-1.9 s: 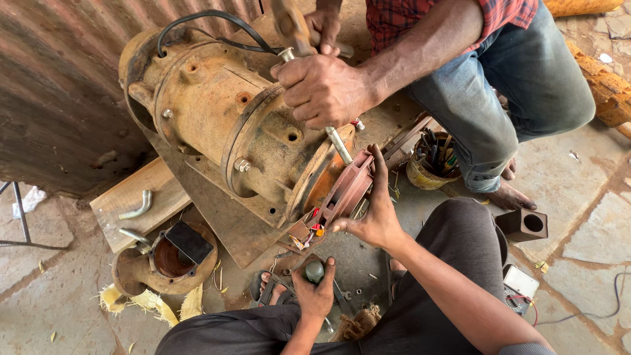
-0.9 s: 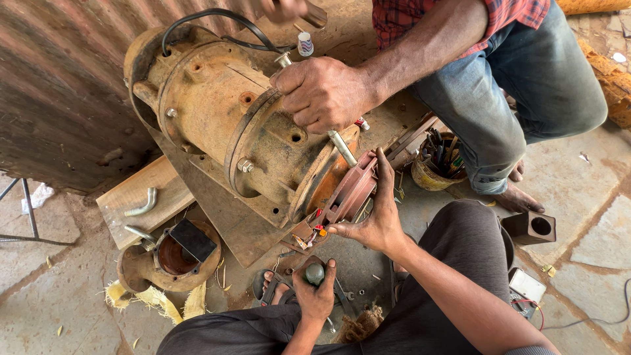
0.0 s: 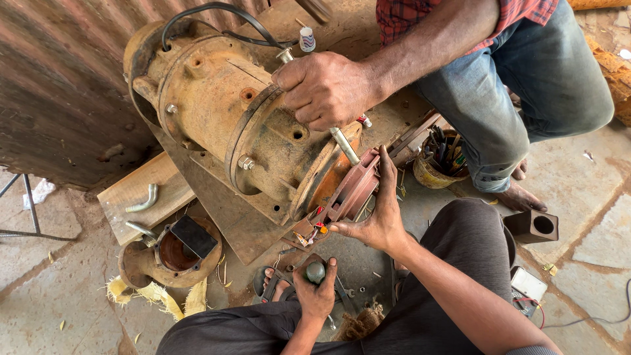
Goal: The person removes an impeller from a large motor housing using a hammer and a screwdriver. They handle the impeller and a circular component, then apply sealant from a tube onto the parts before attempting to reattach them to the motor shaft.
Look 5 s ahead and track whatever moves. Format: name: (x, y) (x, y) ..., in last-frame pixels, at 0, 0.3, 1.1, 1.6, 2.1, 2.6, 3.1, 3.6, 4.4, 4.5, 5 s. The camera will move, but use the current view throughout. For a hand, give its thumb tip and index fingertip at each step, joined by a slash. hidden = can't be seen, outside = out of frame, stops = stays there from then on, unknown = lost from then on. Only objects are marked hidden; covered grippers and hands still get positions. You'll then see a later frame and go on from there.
reddish-brown round impeller: (354, 189) (354, 190) (355, 191) (353, 190) (352, 191) (348, 200) (348, 195) (329, 192) (335, 194) (335, 197) (343, 193)
green-handled screwdriver: (315, 272) (315, 273) (316, 274) (316, 275) (317, 275) (334, 263) (350, 275) (365, 288) stops
left hand: (333, 261)/(327, 276) (333, 261)/(326, 276) (334, 261)/(328, 278) (333, 261)/(324, 278) (332, 261)/(325, 280) (341, 254)/(337, 263) (324, 226)/(332, 216) (311, 197)/(339, 178) (295, 215)/(340, 198) (299, 201)/(344, 184) (312, 200)/(354, 181)
right hand: (332, 231)/(386, 150) (331, 230)/(387, 151) (331, 231)/(385, 152) (330, 231)/(386, 153) (331, 232)/(386, 155) (339, 240)/(384, 156) (356, 174)/(377, 148) (309, 222)/(351, 149) (319, 215)/(358, 147) (308, 237)/(345, 153) (310, 223)/(355, 152)

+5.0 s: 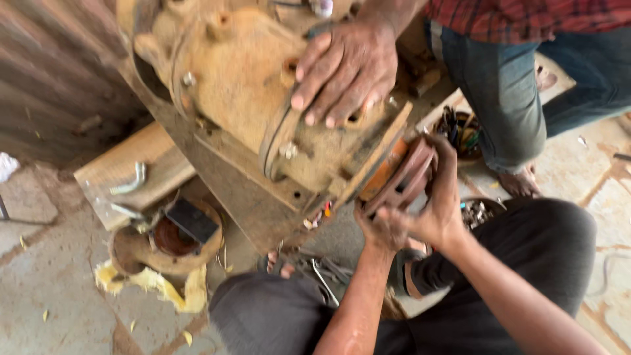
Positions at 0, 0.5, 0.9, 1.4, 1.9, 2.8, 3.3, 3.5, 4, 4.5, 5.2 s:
reddish-brown round impeller: (400, 180) (398, 182) (396, 181) (395, 198) (406, 197) (406, 193) (391, 186) (398, 193) (392, 189) (403, 195) (502, 250)
left hand: (354, 186)/(399, 166) (364, 201)/(368, 183) (363, 201)/(374, 188) (361, 223)/(385, 183) (358, 231)/(367, 183) (382, 221)/(373, 179) (383, 204)/(341, 215) (397, 217)/(362, 225) (401, 219)/(369, 231) (405, 228)/(376, 234) (435, 240)/(451, 228)
right hand: (377, 215)/(431, 136) (434, 177)/(432, 139) (440, 145)/(389, 147) (432, 190)/(427, 150) (425, 221)/(449, 167) (412, 193)/(421, 145) (431, 153)/(404, 149) (427, 164)/(408, 148) (405, 174)/(398, 140) (423, 179)/(414, 151) (564, 210)/(511, 205)

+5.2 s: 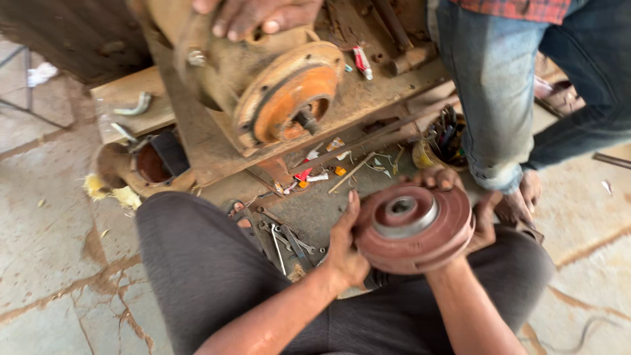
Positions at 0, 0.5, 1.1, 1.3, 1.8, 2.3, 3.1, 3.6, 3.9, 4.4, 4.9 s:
reddish-brown round impeller: (412, 226) (407, 230) (397, 217) (393, 227) (397, 230) (400, 234) (404, 230) (397, 222) (371, 221) (365, 216) (362, 216)
left hand: (344, 196)/(376, 196) (377, 226)/(356, 188) (341, 202)/(355, 178) (340, 203)/(354, 183) (339, 206)/(360, 185) (344, 216)/(354, 196) (349, 199)/(365, 182) (350, 194)/(360, 173) (325, 197)/(339, 188) (321, 202)/(334, 197) (322, 200)/(336, 196)
right hand: (489, 198)/(437, 182) (456, 184)/(410, 179) (447, 187)/(399, 177) (446, 191)/(397, 178) (445, 198)/(393, 181) (454, 205)/(399, 180) (456, 204)/(405, 181) (433, 177)/(390, 164) (417, 189)/(378, 176) (403, 181)/(365, 173) (395, 181)/(360, 176)

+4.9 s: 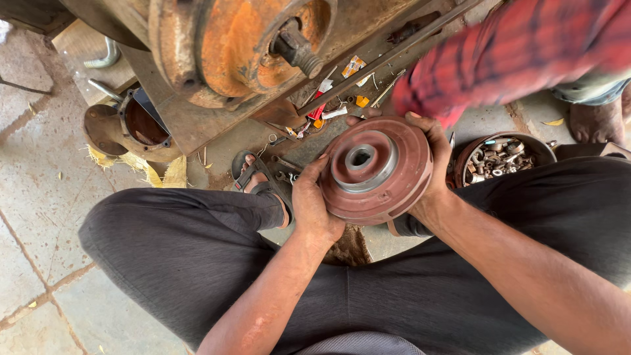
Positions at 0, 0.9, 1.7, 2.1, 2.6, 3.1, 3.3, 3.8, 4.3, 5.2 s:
reddish-brown round impeller: (375, 170) (375, 168) (370, 174) (372, 175) (374, 175) (379, 168) (374, 169) (365, 173) (352, 188) (353, 261)
left hand: (320, 158)/(338, 148) (325, 155)/(334, 133) (327, 171)/(327, 140) (329, 172)/(327, 143) (331, 172)/(330, 142) (333, 170)/(329, 144) (330, 171)/(326, 143) (321, 177)/(318, 148) (296, 195)/(297, 160) (251, 260)/(287, 202)
right hand: (415, 116)/(366, 116) (427, 115)/(367, 110) (404, 113)/(351, 111) (405, 113)/(347, 114) (406, 115)/(351, 116) (424, 98)/(405, 111) (414, 111)/(362, 123) (406, 110)/(346, 122) (410, 127)/(367, 129) (448, 219)/(388, 138)

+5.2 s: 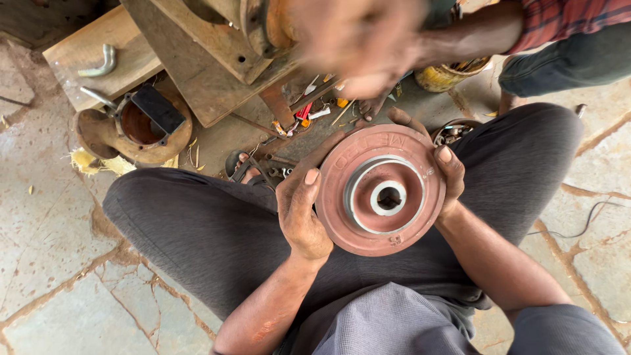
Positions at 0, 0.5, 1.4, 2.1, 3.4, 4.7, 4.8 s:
reddish-brown round impeller: (380, 190) (360, 194) (368, 204) (351, 183) (350, 176) (355, 175) (355, 174)
left hand: (314, 177)/(333, 142) (311, 177)/(319, 136) (362, 203)/(329, 151) (311, 157)/(310, 136) (298, 157)/(311, 125) (313, 159)/(316, 126) (314, 159)/(317, 126)
right hand: (446, 150)/(393, 112) (398, 151)/(360, 158) (386, 169)/(355, 178) (397, 153)/(364, 154) (412, 157)/(371, 152) (411, 150)/(376, 139) (411, 149)/(376, 138)

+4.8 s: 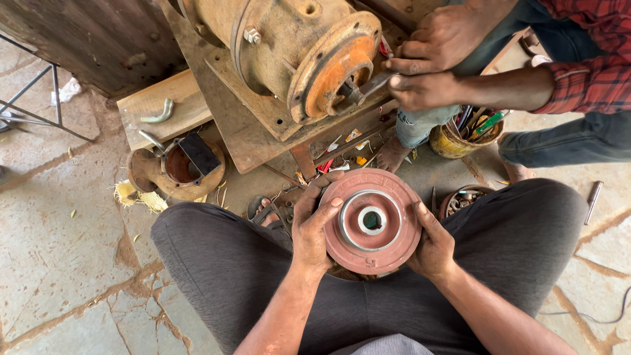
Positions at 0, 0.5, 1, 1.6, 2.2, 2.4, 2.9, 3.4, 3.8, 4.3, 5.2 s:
left hand: (336, 203)/(340, 176) (336, 203)/(340, 176) (337, 202)/(341, 175) (337, 203)/(339, 177) (336, 199)/(341, 175) (330, 196)/(340, 177) (308, 188)/(337, 171) (312, 188)/(339, 173) (313, 190)/(340, 172) (311, 191)/(328, 182) (320, 190)/(342, 170)
right hand: (423, 203)/(391, 191) (423, 203)/(392, 192) (423, 203)/(391, 194) (424, 203)/(391, 194) (425, 201)/(394, 192) (424, 204)/(395, 192) (426, 201)/(396, 193) (426, 200)/(397, 192) (425, 201)/(397, 193) (424, 199)/(396, 189) (444, 192)/(397, 178)

